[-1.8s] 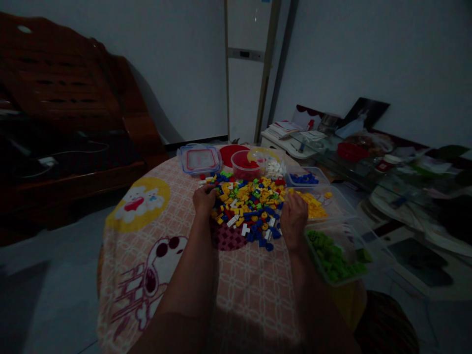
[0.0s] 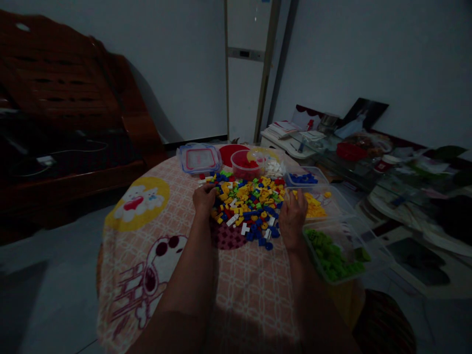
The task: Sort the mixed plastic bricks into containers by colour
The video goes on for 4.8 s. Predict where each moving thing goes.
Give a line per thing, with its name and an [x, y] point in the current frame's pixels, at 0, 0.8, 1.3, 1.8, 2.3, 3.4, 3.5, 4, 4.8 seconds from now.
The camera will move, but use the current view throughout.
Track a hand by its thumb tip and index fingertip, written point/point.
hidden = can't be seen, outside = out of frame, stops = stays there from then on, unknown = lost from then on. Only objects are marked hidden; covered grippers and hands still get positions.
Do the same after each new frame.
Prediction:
right hand: [286, 202]/[287, 190] [256, 210]/[257, 201] [257, 210]/[258, 201] [259, 209]/[260, 201] [290, 201]/[292, 189] [273, 212]/[268, 212] [274, 212]/[268, 212] [276, 212]/[270, 211] [269, 214]/[264, 214]

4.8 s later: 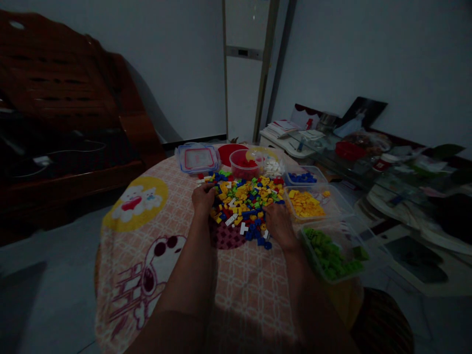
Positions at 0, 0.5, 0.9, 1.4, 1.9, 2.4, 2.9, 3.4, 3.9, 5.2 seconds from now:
small yellow brick: [265, 209] [266, 209] [278, 206] hidden hidden hidden hidden hidden hidden hidden
right hand: [267, 213]/[263, 213] [267, 213]/[262, 211] [275, 205]/[270, 201] [274, 204]/[269, 197] [265, 208]/[259, 203] [275, 203]/[272, 193] [275, 203]/[273, 192] [267, 206]/[264, 205] [272, 205]/[269, 200] [269, 207]/[259, 196]

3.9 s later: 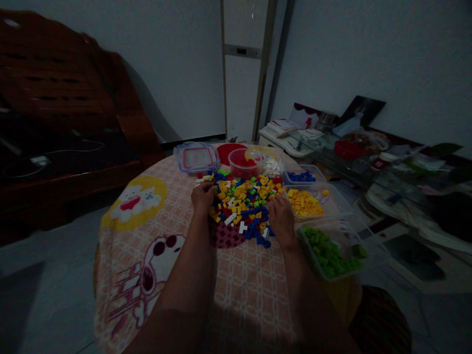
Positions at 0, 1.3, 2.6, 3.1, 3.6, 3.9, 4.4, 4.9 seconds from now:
right hand: [271, 204]/[268, 199] [268, 206]/[259, 195] [294, 194]/[297, 181] [271, 203]/[261, 199] [270, 199]/[263, 194] [269, 199]/[262, 195] [287, 193]/[287, 181] [268, 199]/[262, 189]

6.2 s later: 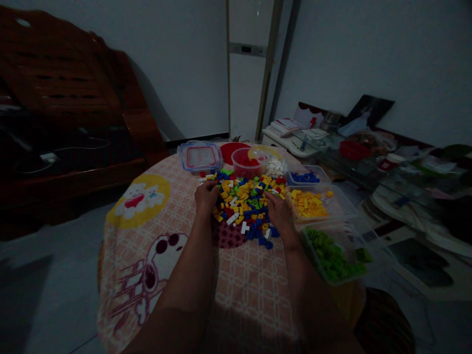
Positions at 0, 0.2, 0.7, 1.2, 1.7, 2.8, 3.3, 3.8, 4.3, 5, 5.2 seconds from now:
right hand: [269, 201]/[261, 194] [269, 201]/[260, 192] [270, 205]/[262, 198] [290, 195]/[289, 184] [274, 200]/[269, 199] [299, 196]/[293, 190] [266, 200]/[260, 197] [262, 204]/[258, 199] [287, 193]/[292, 183] [263, 203]/[259, 200] [263, 203]/[260, 199]

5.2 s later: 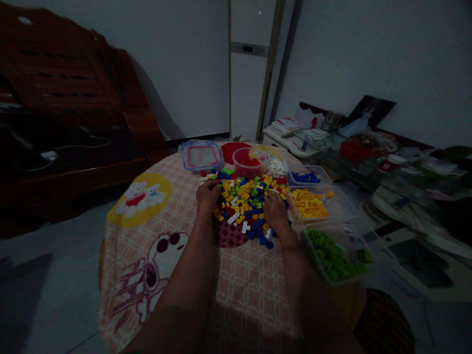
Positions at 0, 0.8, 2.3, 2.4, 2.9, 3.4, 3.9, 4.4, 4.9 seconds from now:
right hand: [264, 203]/[261, 199] [281, 196]/[278, 186] [270, 199]/[269, 198] [270, 200]/[268, 201] [272, 203]/[271, 206] [288, 195]/[285, 189] [253, 220]/[253, 225] [270, 199]/[265, 194] [276, 210]/[272, 213]

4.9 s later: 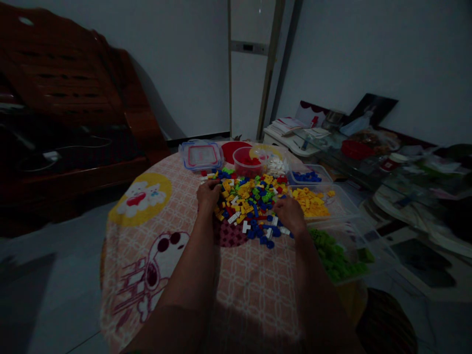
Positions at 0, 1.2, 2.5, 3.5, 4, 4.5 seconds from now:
small yellow brick: hidden hidden hidden [259, 212] [302, 193] hidden
right hand: [277, 209]/[272, 212] [296, 196]/[296, 193] [293, 197]/[294, 195] [261, 214]/[259, 217] [301, 196]/[303, 191] [252, 214]/[249, 212]

